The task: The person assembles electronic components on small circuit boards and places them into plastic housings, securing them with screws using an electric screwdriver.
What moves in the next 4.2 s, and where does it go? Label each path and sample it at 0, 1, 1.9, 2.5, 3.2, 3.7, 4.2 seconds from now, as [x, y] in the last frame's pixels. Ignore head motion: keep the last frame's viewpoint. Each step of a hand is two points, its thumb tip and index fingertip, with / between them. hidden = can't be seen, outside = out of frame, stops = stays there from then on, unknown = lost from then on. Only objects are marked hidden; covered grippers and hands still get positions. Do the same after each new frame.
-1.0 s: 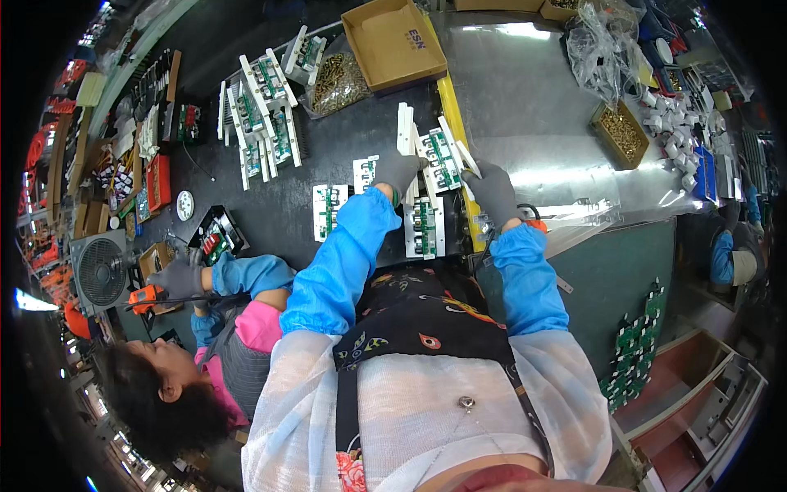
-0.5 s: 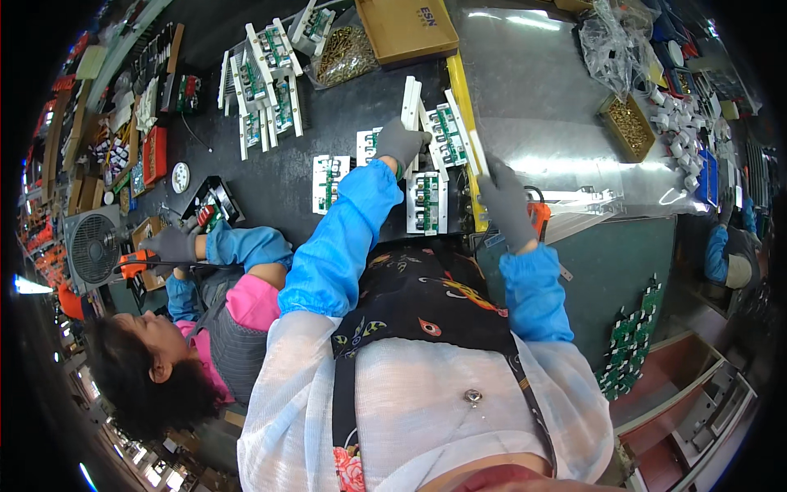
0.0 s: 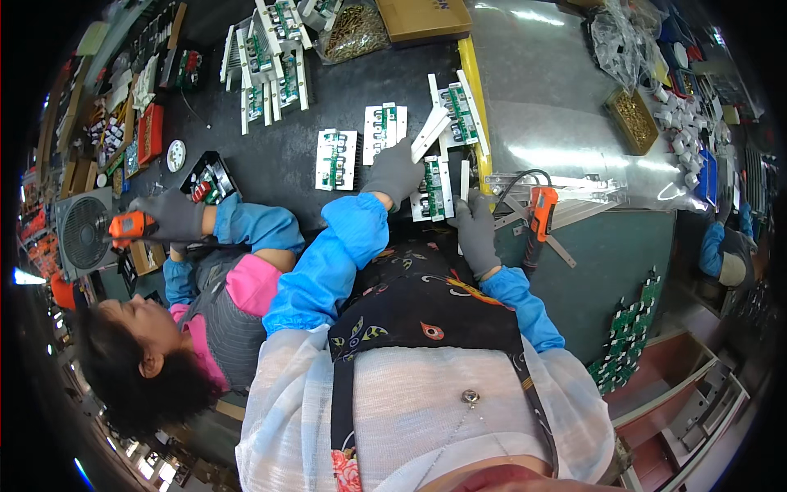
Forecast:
circuit board module with two white rails: [459, 114] [461, 112] [470, 91] stops
green circuit board on heat sink: [385, 129] [389, 88] [384, 96] stops
white plastic rail: [465, 182] [457, 144] [460, 172] [448, 171] [455, 182] [450, 183] [444, 184]
bunch of white plastic rails: [428, 135] [384, 122] [390, 155] [393, 189] [379, 188] [376, 170] [347, 98]
left hand: [420, 164]/[409, 154] [404, 144]/[396, 139] [406, 165]/[405, 158] [415, 198]/[409, 189] [392, 189]/[397, 174] [394, 179]/[403, 167] [368, 108]/[365, 110]
right hand: [460, 200]/[461, 191] [456, 153]/[470, 148] [460, 194]/[465, 174] [453, 184]/[459, 166] [459, 181]/[461, 169] [413, 162]/[420, 145] [406, 93]/[409, 93]

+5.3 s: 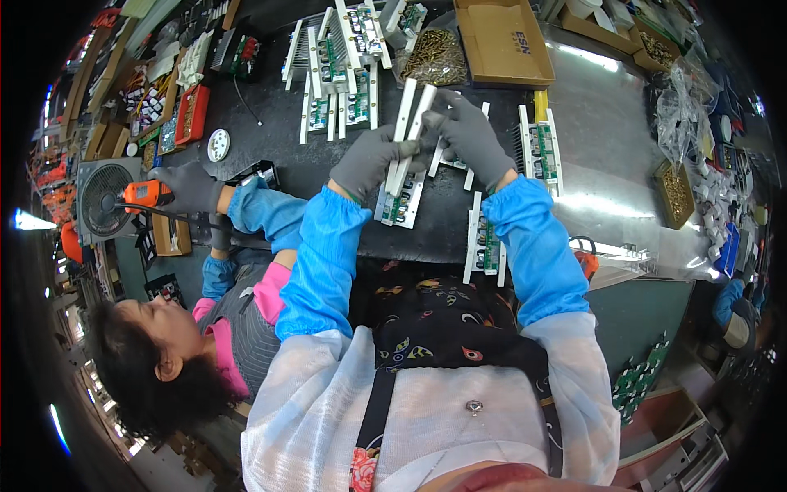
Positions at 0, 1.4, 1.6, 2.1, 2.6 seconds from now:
bunch of white plastic rails: [405, 135] [384, 175] [385, 172] [382, 198] [382, 198]
white plastic rail: [414, 133] [412, 197] stops
left hand: [414, 144]/[422, 135] [386, 184]/[381, 170] [385, 183]/[382, 172] [424, 73]/[426, 63] [432, 43]/[433, 33]
right hand: [428, 118]/[436, 100] [414, 217]/[419, 200] [410, 213]/[420, 196] [416, 208]/[420, 201] [528, 287]/[537, 275]

